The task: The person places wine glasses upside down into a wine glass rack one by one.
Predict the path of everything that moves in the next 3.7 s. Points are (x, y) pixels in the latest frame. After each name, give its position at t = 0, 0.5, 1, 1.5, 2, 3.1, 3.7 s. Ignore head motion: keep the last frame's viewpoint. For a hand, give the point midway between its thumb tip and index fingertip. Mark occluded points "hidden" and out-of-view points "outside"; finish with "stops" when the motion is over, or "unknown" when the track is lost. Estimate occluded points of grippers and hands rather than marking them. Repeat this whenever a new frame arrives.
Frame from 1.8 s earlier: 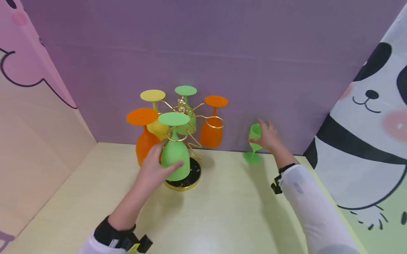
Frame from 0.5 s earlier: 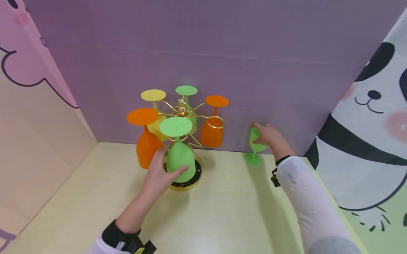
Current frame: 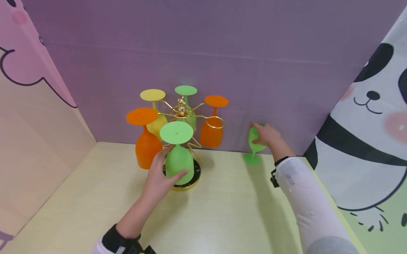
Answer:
left hand: (182, 158) (181, 161) (179, 164) (177, 166) (169, 163) (165, 92) (190, 91)

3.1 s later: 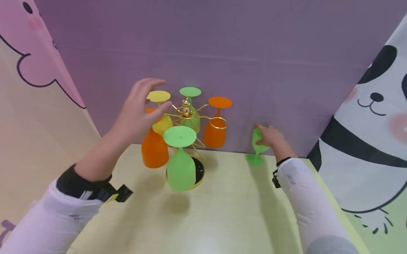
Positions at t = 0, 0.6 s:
left hand: (171, 93) (194, 93)

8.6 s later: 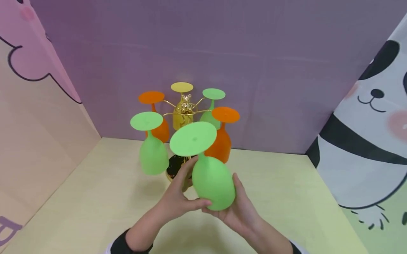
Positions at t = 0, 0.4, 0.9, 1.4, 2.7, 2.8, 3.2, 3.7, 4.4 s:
green plastic wine glass: (209, 172) (207, 172) (201, 167) (183, 156) (182, 145) (182, 145) (184, 146) (187, 150) (188, 155)
left hand: (206, 178) (204, 179) (199, 175) (182, 162) (181, 147) (182, 147) (183, 148) (186, 151) (187, 160)
right hand: (224, 172) (222, 171) (218, 171) (234, 161) (274, 154) (275, 156) (277, 158) (275, 165) (271, 174)

